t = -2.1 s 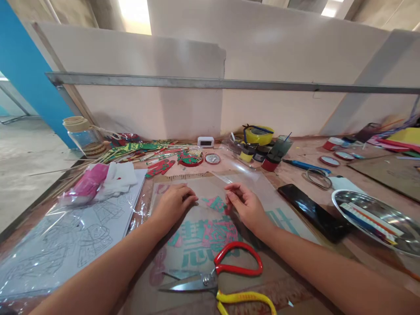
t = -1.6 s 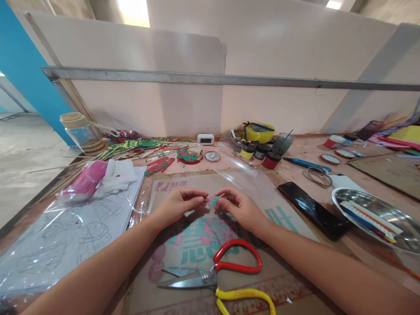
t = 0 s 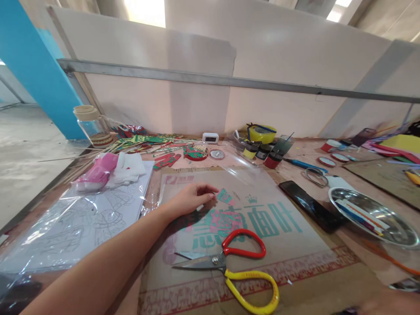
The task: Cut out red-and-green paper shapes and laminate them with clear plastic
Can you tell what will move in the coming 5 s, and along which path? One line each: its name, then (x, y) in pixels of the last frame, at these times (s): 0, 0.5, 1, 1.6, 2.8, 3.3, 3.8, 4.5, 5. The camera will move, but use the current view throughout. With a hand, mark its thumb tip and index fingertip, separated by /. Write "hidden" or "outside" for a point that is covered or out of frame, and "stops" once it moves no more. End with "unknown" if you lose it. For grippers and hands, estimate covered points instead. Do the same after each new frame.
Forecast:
large translucent plastic sheet: (236, 223) (236, 223) (225, 223) (227, 223) (227, 224) (230, 223) (232, 223) (233, 220) (225, 219)
red-and-green paper shape: hidden (178, 220) (178, 220) (178, 220) (178, 220) hidden hidden hidden (164, 156)
left hand: (214, 195)/(218, 194) (175, 184)/(178, 182) (176, 186)/(176, 181) (173, 185)/(168, 176) (162, 170)/(168, 169) unknown

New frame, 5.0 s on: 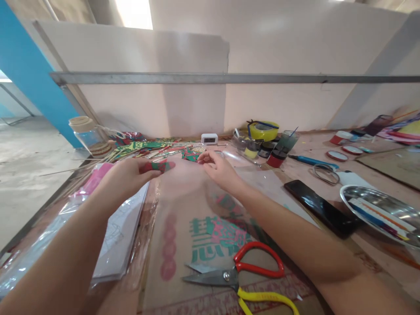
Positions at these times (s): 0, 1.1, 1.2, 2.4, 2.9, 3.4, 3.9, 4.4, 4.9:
red-and-green paper shape: (157, 165) (186, 169) (182, 163) (186, 181) (196, 191) (204, 197) stops
left hand: (162, 171)/(154, 178) (188, 170)/(186, 179) (182, 164)/(182, 171) (185, 180)/(185, 184) (194, 189)/(195, 190) (205, 199)/(203, 200) stops
right hand: (206, 166)/(200, 161) (233, 200)/(232, 203) (219, 206)/(218, 207) (236, 197)/(231, 198) (230, 232)/(220, 214) (232, 223)/(224, 208) (243, 228)/(239, 223) (244, 230)/(241, 224) (241, 220)/(240, 223)

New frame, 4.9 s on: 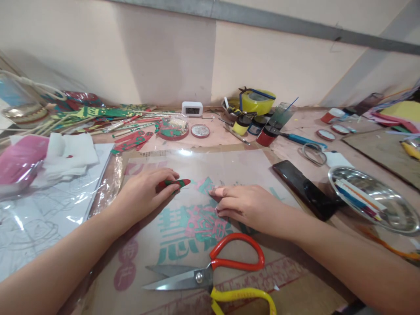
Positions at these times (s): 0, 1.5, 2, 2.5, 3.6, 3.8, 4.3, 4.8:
red-and-green paper shape: (177, 184) (177, 183) (149, 159) (137, 155) (162, 170) (161, 171) (163, 174) (176, 182)
left hand: (179, 186)/(176, 187) (178, 186)/(179, 185) (151, 159)/(153, 164) (138, 153)/(143, 158) (164, 171)/(162, 178) (160, 166)/(163, 176) (163, 171)/(164, 176) (170, 180)/(177, 182)
right hand: (219, 211)/(218, 214) (223, 215)/(219, 212) (218, 215)/(216, 201) (247, 200)/(228, 204) (254, 197)/(244, 206) (252, 207)/(245, 208) (241, 220)/(220, 184) (214, 204)/(209, 181)

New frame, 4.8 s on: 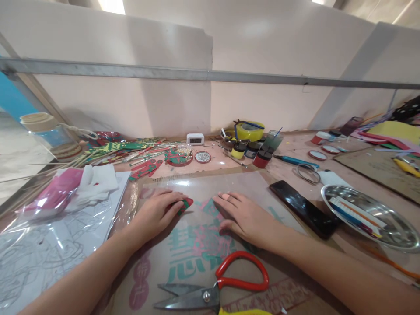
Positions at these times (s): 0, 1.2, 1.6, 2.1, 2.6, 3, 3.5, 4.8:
red-and-green paper shape: (185, 203) (180, 193) (189, 212) (185, 200) (183, 198) stops
left hand: (181, 201)/(186, 203) (180, 194)/(177, 193) (191, 210)/(187, 218) (186, 202)/(184, 206) (183, 199)/(182, 203) stops
right hand: (219, 223)/(214, 201) (218, 235)/(214, 216) (217, 227)/(219, 225) (190, 253)/(192, 242) (192, 239)/(191, 239) (192, 251)/(191, 241) (194, 239)/(192, 240) (190, 250)/(189, 238)

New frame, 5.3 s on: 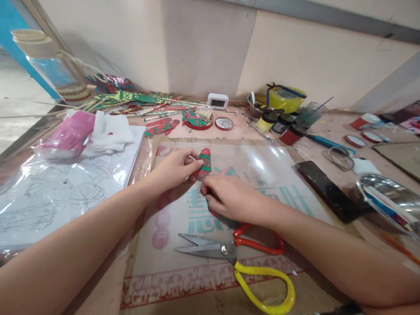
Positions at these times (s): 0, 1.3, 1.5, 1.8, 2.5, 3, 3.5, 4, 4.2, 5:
red-and-green paper shape: (204, 161) (205, 166) (204, 165) (204, 174) (205, 173) (205, 173) (205, 173) (206, 173) (205, 173) (219, 177)
left hand: (205, 162)/(201, 167) (205, 166)/(200, 169) (205, 166)/(200, 169) (205, 173)/(200, 177) (208, 175)/(202, 178) (207, 174)/(201, 179) (209, 173)/(202, 177) (210, 174)/(203, 177) (210, 173)/(202, 177) (222, 177)/(215, 180)
right hand: (210, 196)/(205, 196) (206, 201)/(206, 202) (210, 196)/(206, 201) (219, 196)/(215, 201) (212, 214)/(216, 216) (213, 208)/(213, 212) (214, 214)/(213, 212) (213, 214)/(213, 211) (215, 207)/(213, 211) (220, 179)/(219, 181)

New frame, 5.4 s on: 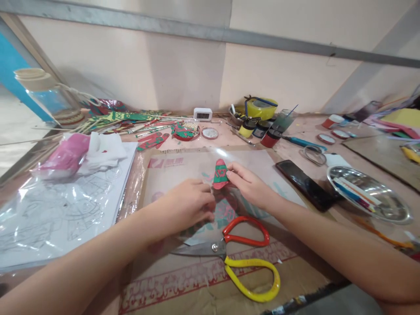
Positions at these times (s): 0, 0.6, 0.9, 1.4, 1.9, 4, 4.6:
red-and-green paper shape: (220, 174) (212, 172) stops
left hand: (212, 214)/(209, 210) (208, 216)/(206, 215) (210, 218)/(206, 215) (208, 214)/(206, 214) (214, 219)/(209, 211) (203, 220)/(207, 223) (203, 218)/(207, 222)
right hand: (225, 173)/(224, 179) (217, 170)/(217, 175) stops

